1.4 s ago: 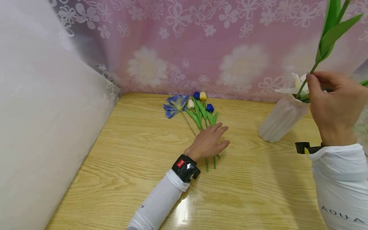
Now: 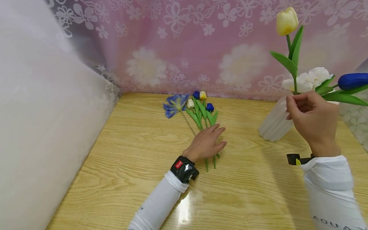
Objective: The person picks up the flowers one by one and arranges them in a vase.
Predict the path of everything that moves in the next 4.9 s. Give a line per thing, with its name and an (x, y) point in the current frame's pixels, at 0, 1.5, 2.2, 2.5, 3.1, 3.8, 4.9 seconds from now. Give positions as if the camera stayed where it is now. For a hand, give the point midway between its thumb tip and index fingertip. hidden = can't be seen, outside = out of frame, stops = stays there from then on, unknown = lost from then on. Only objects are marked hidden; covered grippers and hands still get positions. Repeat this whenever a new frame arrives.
blue tulip: (212, 127) (212, 127) (212, 127) (210, 133) (217, 125) (241, 100) (329, 78)
left hand: (227, 135) (206, 133) (203, 133) unknown
right hand: (290, 99) (221, 135) (216, 137) (216, 136) (223, 128) (241, 114) (313, 91)

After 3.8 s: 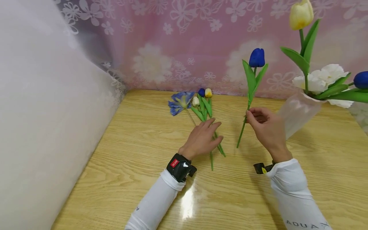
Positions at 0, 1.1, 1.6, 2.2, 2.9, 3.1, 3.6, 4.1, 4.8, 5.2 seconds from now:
blue tulip: (250, 99) (346, 76) outside outside (352, 61) (324, 77) stops
left hand: (224, 130) (241, 130) (247, 129) unknown
right hand: (248, 112) (326, 89) outside (366, 72) (333, 81) (319, 95) (288, 110) (265, 119) (237, 125) (227, 128)

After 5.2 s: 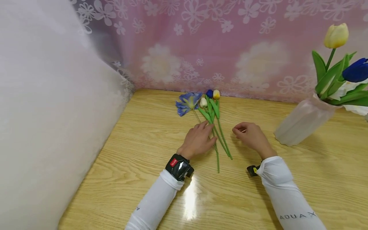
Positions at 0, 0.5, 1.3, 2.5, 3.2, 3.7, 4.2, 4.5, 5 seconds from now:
yellow tulip: (219, 121) (219, 121) (219, 123) (240, 94) (285, 73) (342, 60) outside outside outside
left hand: (217, 131) (212, 131) (212, 131) (226, 130) (237, 131) (241, 133) (251, 133) stops
right hand: (235, 130) (226, 129) (222, 130) (242, 116) (280, 107) (323, 98) (354, 88) outside outside

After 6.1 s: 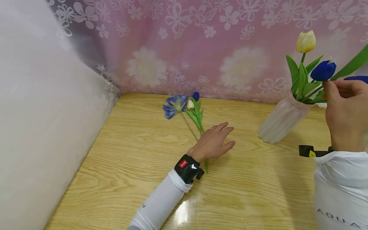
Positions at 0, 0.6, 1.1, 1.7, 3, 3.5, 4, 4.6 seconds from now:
yellow tulip: (343, 73) (338, 86) stops
blue tulip: (200, 119) (200, 119) (200, 119) (200, 119) (200, 119) (200, 123) (202, 123) (208, 114)
left hand: (236, 135) (232, 135) (222, 135) (209, 133) (197, 133) (196, 133) (197, 133) (203, 133)
right hand: (331, 81) (303, 99) (259, 114) (226, 124) (206, 129) (205, 131) (208, 129) (216, 125)

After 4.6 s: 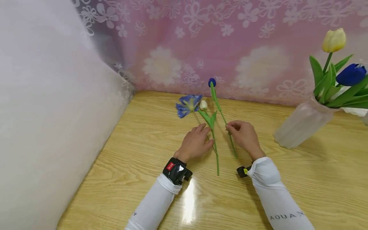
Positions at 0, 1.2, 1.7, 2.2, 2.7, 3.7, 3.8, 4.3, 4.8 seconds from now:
blue tulip: (222, 115) (300, 65) (362, 55) outside outside outside outside outside outside
left hand: (215, 134) (236, 133) unknown
right hand: (229, 126) (293, 100) (336, 89) outside outside (361, 77) (360, 79) (343, 105) (301, 124)

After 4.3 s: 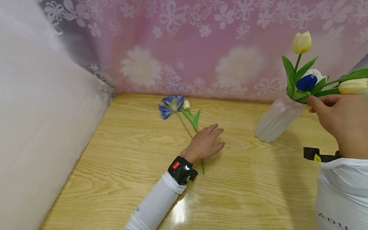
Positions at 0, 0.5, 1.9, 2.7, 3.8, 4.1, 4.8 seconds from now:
white tulip: (197, 131) (197, 131) (197, 131) (197, 131) (198, 133) (203, 123) (221, 107)
left hand: (226, 136) (222, 137) (200, 135) (189, 135) (187, 136) (192, 134) (206, 134)
right hand: (312, 103) (277, 122) (220, 136) (201, 137) (203, 138) (207, 130) (225, 117)

